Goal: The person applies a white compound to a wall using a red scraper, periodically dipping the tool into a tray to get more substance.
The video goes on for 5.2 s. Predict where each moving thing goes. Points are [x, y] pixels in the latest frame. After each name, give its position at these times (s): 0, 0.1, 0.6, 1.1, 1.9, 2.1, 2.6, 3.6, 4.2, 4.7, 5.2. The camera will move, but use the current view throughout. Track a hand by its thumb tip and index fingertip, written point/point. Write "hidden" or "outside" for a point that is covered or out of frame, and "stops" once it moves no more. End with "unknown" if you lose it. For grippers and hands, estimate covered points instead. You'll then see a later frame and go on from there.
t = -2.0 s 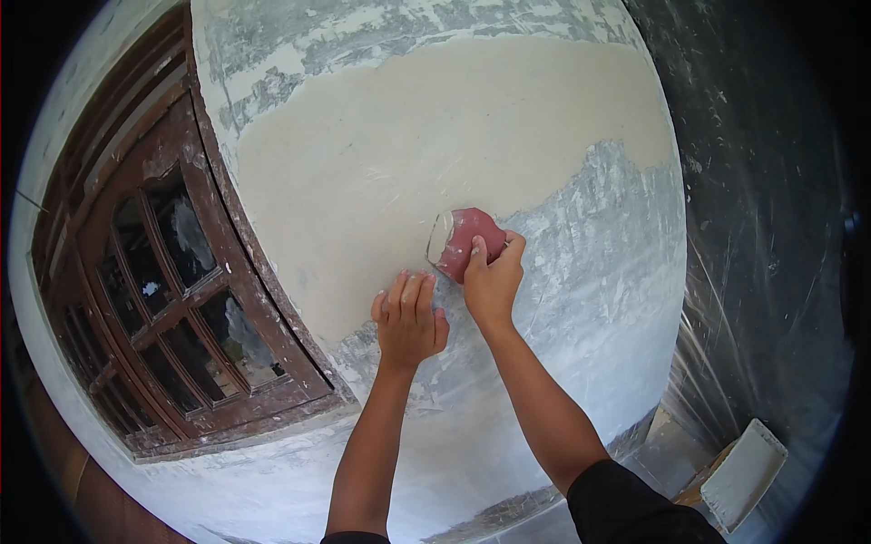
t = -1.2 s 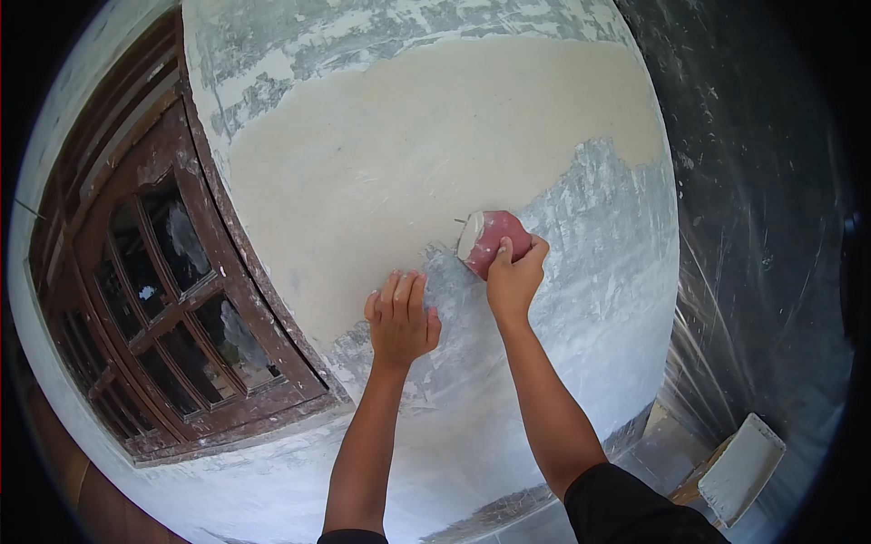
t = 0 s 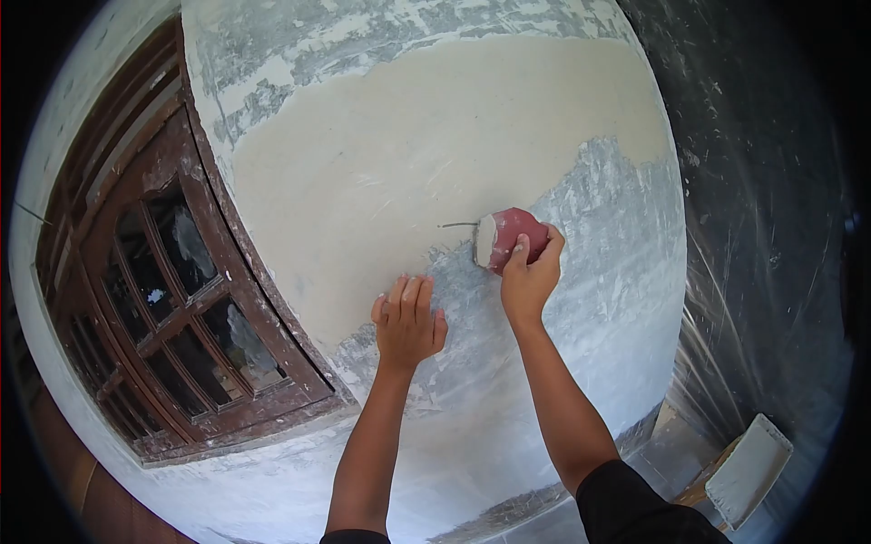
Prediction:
red scraper: [510, 238] [473, 234] [468, 230] [499, 234] [526, 236] [476, 238] [512, 226] [464, 237] [486, 234] [503, 226] [560, 263]
left hand: [436, 311]/[426, 279] [436, 311]/[425, 278] [436, 311]/[425, 279] [436, 311]/[425, 279] [438, 311]/[430, 280] [437, 312]/[428, 281] [439, 312]/[430, 279] [439, 313]/[431, 280] [439, 313]/[430, 280] [440, 314]/[435, 282] [449, 319]/[451, 292]
right hand: [519, 236]/[539, 223] [486, 231]/[503, 211] [483, 224]/[501, 206] [510, 231]/[530, 216] [535, 235]/[554, 224] [491, 233]/[509, 214] [525, 221]/[542, 200] [484, 230]/[494, 201] [499, 230]/[511, 203] [512, 221]/[526, 200] [574, 259]/[587, 243]

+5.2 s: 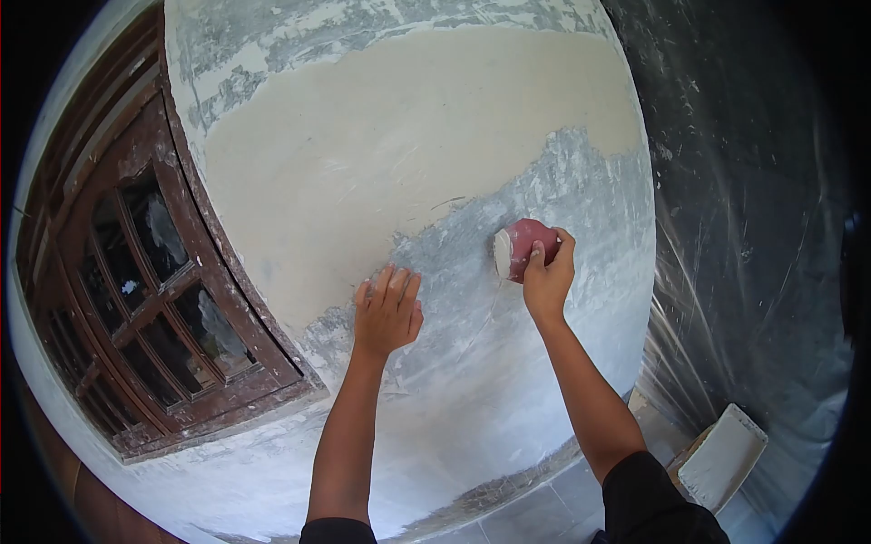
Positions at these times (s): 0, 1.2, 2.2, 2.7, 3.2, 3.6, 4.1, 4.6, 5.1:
red scraper: [524, 249] [743, 393] [725, 491] [724, 486] [720, 492] [719, 490] [715, 491] [713, 478] [707, 485]
left hand: [413, 302]/[415, 276] [707, 410]/[715, 392] [685, 493]/[690, 483] [687, 509]/[680, 506] [699, 498]/[702, 498] [699, 499]/[700, 498] [699, 499]/[701, 499] [695, 489]/[694, 491] [695, 487]/[693, 491]
right hand: [537, 245]/[552, 229] [753, 398]/[758, 387] [732, 495]/[733, 492] [730, 488]/[730, 482] [724, 496]/[724, 488] [725, 494]/[726, 485] [723, 489]/[723, 484] [716, 480]/[718, 470] [713, 481]/[713, 474]

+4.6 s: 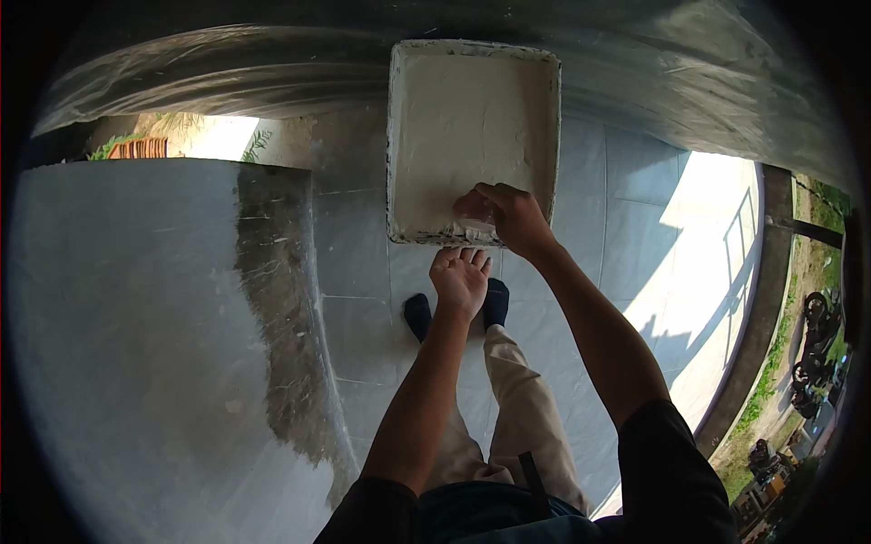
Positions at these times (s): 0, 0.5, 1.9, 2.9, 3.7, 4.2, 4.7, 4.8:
red scraper: [475, 211] [477, 214] [196, 189] hidden hidden hidden hidden hidden
left hand: [456, 245]/[463, 227] [450, 243]/[460, 228] [200, 274]/[174, 257] unknown
right hand: [488, 207]/[474, 188] [483, 202]/[472, 186] [215, 174]/[202, 144] unknown

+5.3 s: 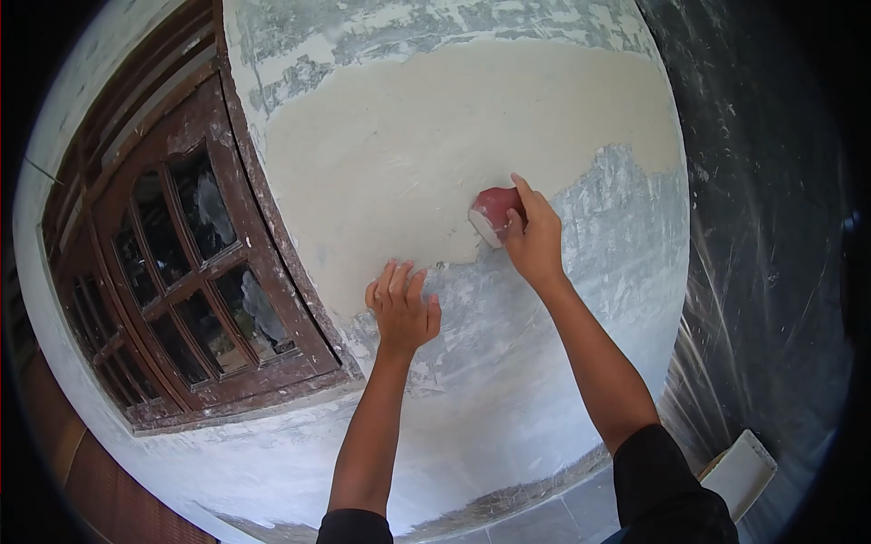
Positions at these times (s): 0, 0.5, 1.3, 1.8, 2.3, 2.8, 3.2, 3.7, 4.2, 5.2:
red scraper: [495, 215] [467, 230] [488, 228] [507, 222] [466, 230] [533, 201] [521, 207] [486, 224] [563, 201] [469, 247]
left hand: [430, 295]/[419, 270] [433, 294]/[418, 270] [433, 293]/[421, 267] [435, 293]/[422, 267] [433, 293]/[420, 268] [443, 299]/[435, 274] [455, 311]/[462, 281] [459, 324]/[477, 291] [458, 324]/[477, 290] [444, 287]/[412, 257]
right hand: [513, 212]/[515, 170] [483, 230]/[487, 182] [506, 226]/[509, 185] [524, 222]/[535, 184] [484, 226]/[485, 186] [548, 201]/[562, 167] [537, 207]/[548, 172] [504, 222]/[507, 188] [574, 202]/[591, 177] [496, 238]/[497, 204]

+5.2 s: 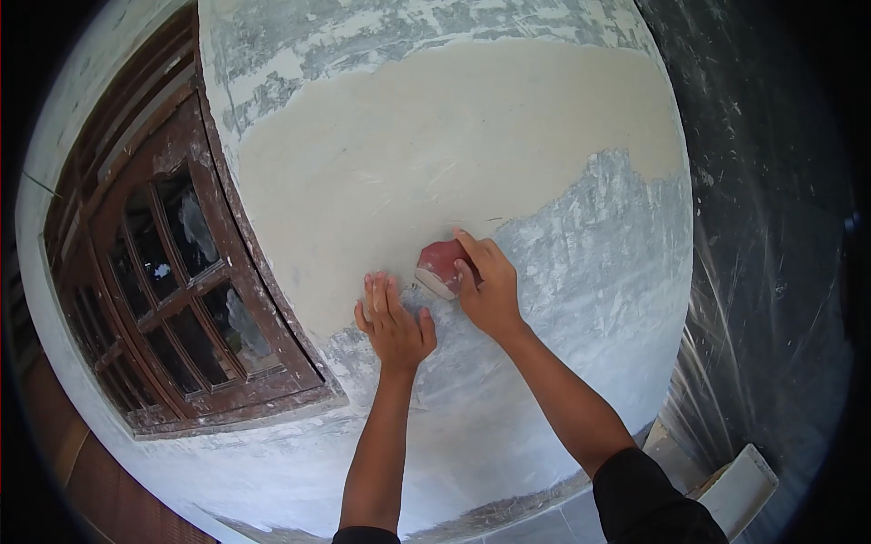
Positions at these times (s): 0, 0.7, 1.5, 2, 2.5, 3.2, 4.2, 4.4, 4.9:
red scraper: [442, 268] [429, 264] [485, 232] [546, 231] [502, 232] [496, 254] [527, 216] [520, 215] [511, 225]
left hand: [420, 308]/[386, 278] [422, 308]/[390, 277] [460, 299]/[439, 268] stops
right hand: [472, 258]/[472, 222] [451, 264]/[444, 231] [502, 235]/[504, 200] [561, 237]/[579, 207] [523, 236]/[533, 203] [514, 257]/[521, 222] [546, 216]/[550, 187] [541, 214]/[541, 183] [533, 224]/[533, 192]

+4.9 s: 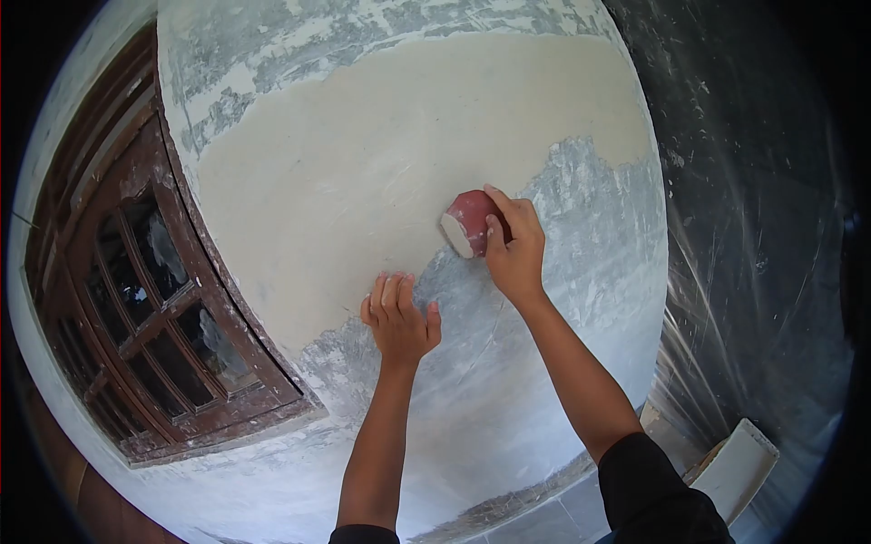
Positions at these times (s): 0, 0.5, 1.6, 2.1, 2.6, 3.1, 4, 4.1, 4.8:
red scraper: [471, 223] [512, 230] [513, 231] [519, 228] [557, 268] [630, 289] [723, 398] [727, 411] [722, 497]
left hand: [430, 302]/[405, 275] [431, 302]/[406, 274] [441, 307]/[434, 283] [442, 307]/[434, 286] [444, 308]/[440, 288] [571, 335]/[571, 315] [682, 412]/[688, 400] [687, 423]/[694, 411] [686, 499]/[694, 488]
right hand: [494, 220]/[491, 187] [527, 231]/[537, 204] [529, 233]/[541, 206] [534, 231]/[545, 203] [573, 270]/[581, 244] [642, 290]/[650, 268] [734, 399]/[740, 381] [736, 413]/[743, 396] [732, 496]/[736, 489]

